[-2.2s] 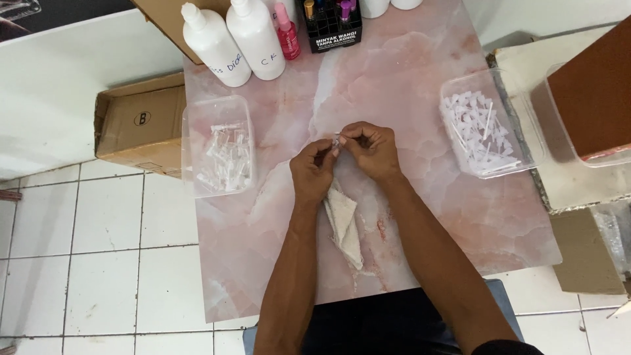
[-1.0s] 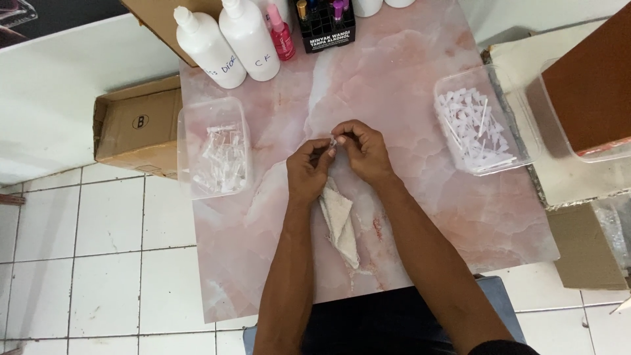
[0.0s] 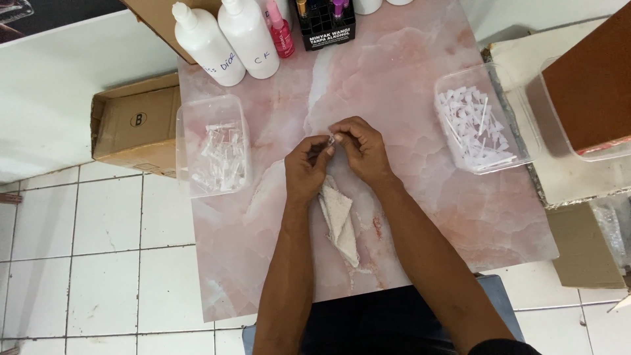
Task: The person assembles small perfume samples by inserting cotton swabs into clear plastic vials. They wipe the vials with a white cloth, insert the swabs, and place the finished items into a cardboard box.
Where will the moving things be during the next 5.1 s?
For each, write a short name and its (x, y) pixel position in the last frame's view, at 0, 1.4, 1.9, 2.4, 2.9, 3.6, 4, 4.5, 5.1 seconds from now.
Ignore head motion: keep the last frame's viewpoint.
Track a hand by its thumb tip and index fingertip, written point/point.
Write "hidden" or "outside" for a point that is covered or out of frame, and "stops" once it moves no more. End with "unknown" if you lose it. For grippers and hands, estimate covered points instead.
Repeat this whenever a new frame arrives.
small clear vial: (330, 142) (256, 155) hidden hidden hidden hidden hidden hidden hidden
left hand: (332, 147)/(329, 138) (185, 176)/(178, 167) (209, 178)/(209, 167) (208, 180)/(206, 168) (248, 176)/(260, 163) outside outside outside outside
right hand: (335, 134)/(329, 131) (259, 150)/(259, 140) (216, 173)/(213, 172) (221, 171)/(217, 168) (268, 184)/(253, 184) outside outside outside outside

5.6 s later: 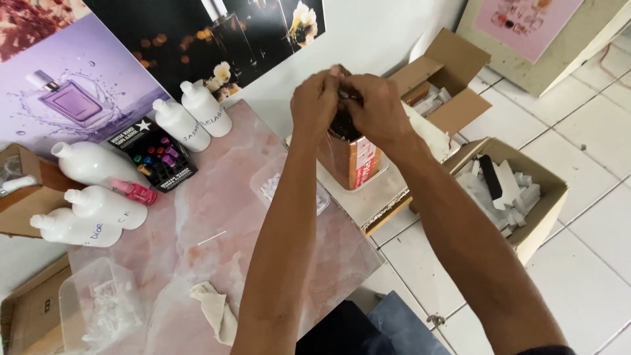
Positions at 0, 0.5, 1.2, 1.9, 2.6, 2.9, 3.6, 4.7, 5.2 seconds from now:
white cloth: (216, 310) (216, 310) (216, 310) (216, 310) (209, 281) (207, 263) (190, 266) (180, 264) (185, 261)
small clear vial: (344, 96) (342, 85) (245, 150) (164, 276) (166, 276) (159, 272) (168, 266) (170, 261) (172, 260)
left hand: (333, 68)/(344, 89) (333, 69)/(340, 68) (247, 156)/(247, 144) (181, 268)/(172, 261) (178, 273)/(169, 269) (167, 268)/(159, 264) (171, 266)/(166, 255) stops
right hand: (346, 93)/(339, 96) (338, 91)/(334, 80) (247, 139)/(233, 137) (167, 271)/(160, 271) (210, 266)/(208, 263) (201, 242)/(203, 238) (184, 261)/(176, 255) (174, 249)/(170, 259) (187, 230)/(176, 253)

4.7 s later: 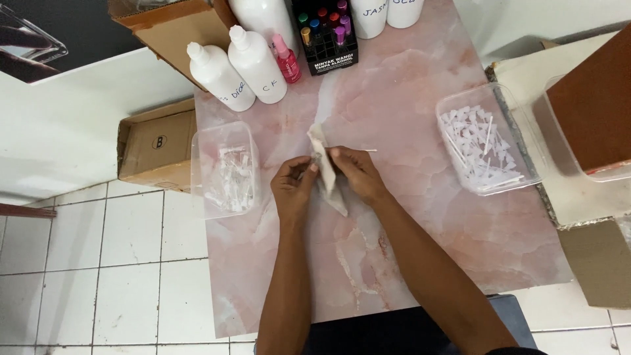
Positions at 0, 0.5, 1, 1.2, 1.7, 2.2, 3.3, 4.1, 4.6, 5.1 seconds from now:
white cloth: (326, 171) (327, 168) (327, 180) (327, 174) (330, 181) (336, 198) (332, 207) (334, 222) (332, 228) (336, 217)
small clear vial: (313, 161) (315, 160) (318, 166) (317, 165) (315, 174) (317, 187) (324, 192) (318, 191) (319, 194) (326, 201)
left hand: (315, 163)/(309, 157) (311, 163)/(312, 156) (325, 170)/(319, 159) (320, 169)/(316, 155) (317, 178)/(312, 167) (320, 190)/(316, 174) (329, 199)/(322, 186) (323, 195)/(316, 185) (325, 199)/(323, 181) (337, 202)/(329, 193)
right hand: (329, 151)/(316, 159) (343, 135)/(320, 154) (323, 162)/(325, 156) (318, 170)/(322, 159) (343, 163)/(339, 166) (340, 183)/(333, 182) (335, 193)/(330, 186) (329, 194)/(328, 190) (325, 197)/(323, 184) (344, 181)/(339, 183)

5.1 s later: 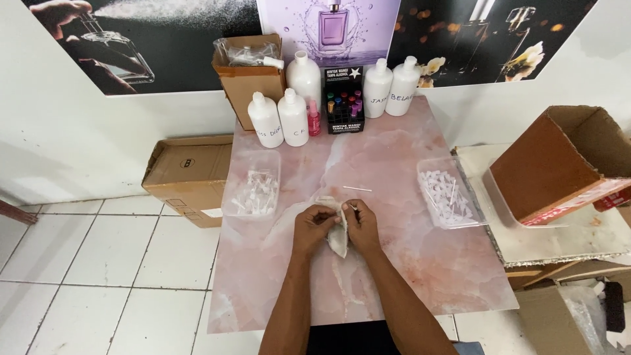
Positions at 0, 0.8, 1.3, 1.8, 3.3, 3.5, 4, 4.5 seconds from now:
left hand: (341, 218)/(335, 211) (328, 207)/(332, 208) (324, 207)/(330, 206) (331, 211)/(336, 210) (330, 211)/(335, 211) (331, 212)/(332, 208) (328, 210)/(324, 206) (333, 216)/(339, 210)
right hand: (347, 205)/(343, 207) (343, 208)/(338, 198) (341, 210)/(339, 203) (340, 211)/(336, 210) (334, 214)/(334, 213) stops

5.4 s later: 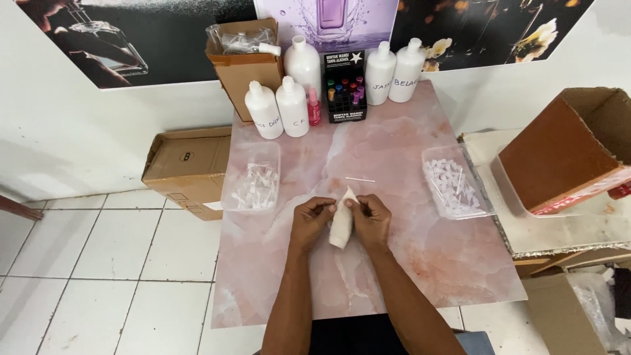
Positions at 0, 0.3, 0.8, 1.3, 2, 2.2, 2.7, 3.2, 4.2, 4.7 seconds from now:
white cloth: (342, 219) (333, 213) (336, 214) (323, 212) (331, 215) (324, 216) (337, 213) (343, 212) (338, 205) (338, 205)
small clear vial: (330, 207) hidden hidden hidden hidden hidden hidden hidden (329, 203) (318, 198)
thin white swab stick: (360, 179) (360, 179) (360, 179) (360, 179) (360, 179) (360, 179) (360, 179) (360, 179) (360, 179) (346, 188)
left hand: (336, 206)/(336, 201) (327, 200)/(332, 203) (346, 215)/(342, 207) (331, 203)/(328, 197) (335, 208)/(331, 196) (336, 209)/(332, 201) (342, 210)/(347, 202) (346, 222)/(343, 213) (332, 208)/(328, 190) (320, 201)/(322, 186)
right hand: (347, 200)/(350, 201) (338, 208)/(339, 202) (347, 202)/(343, 204) (336, 211)/(334, 201) (341, 209)/(340, 206) (334, 214)/(334, 203) (345, 211)/(343, 202) (351, 204)/(346, 202) (365, 188)/(368, 171) (355, 189)/(355, 191)

